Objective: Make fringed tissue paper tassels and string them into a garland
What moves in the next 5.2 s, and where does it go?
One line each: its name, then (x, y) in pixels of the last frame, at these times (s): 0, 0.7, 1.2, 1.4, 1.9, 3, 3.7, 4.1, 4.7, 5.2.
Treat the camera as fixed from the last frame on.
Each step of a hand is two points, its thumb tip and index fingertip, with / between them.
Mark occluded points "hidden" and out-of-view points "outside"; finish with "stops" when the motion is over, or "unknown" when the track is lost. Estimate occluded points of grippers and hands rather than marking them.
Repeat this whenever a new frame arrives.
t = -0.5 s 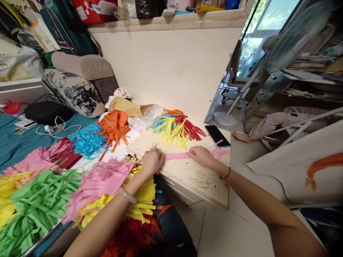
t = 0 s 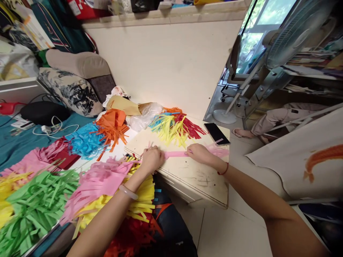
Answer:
pink fringed tissue paper strip: (176, 154) (180, 160) (179, 160) (179, 159) (178, 158) (177, 158) (173, 156) (177, 155) (177, 158) (176, 159)
left hand: (162, 152)/(160, 158) (175, 163)/(171, 161) (170, 158)/(166, 162) (170, 157)/(166, 160) (174, 165)/(178, 162) (165, 159)/(164, 162) (167, 162)/(172, 161) (172, 158)/(171, 161) (168, 161)/(169, 163) (165, 159)/(164, 161)
right hand: (186, 152)/(190, 156) (186, 157)/(189, 160) (187, 156)/(190, 160) (186, 156)/(190, 159) (183, 174)/(179, 159) (187, 155)/(188, 156) (178, 172)/(172, 158) (182, 159)/(179, 155) (186, 158)/(187, 160) (188, 155)/(188, 158)

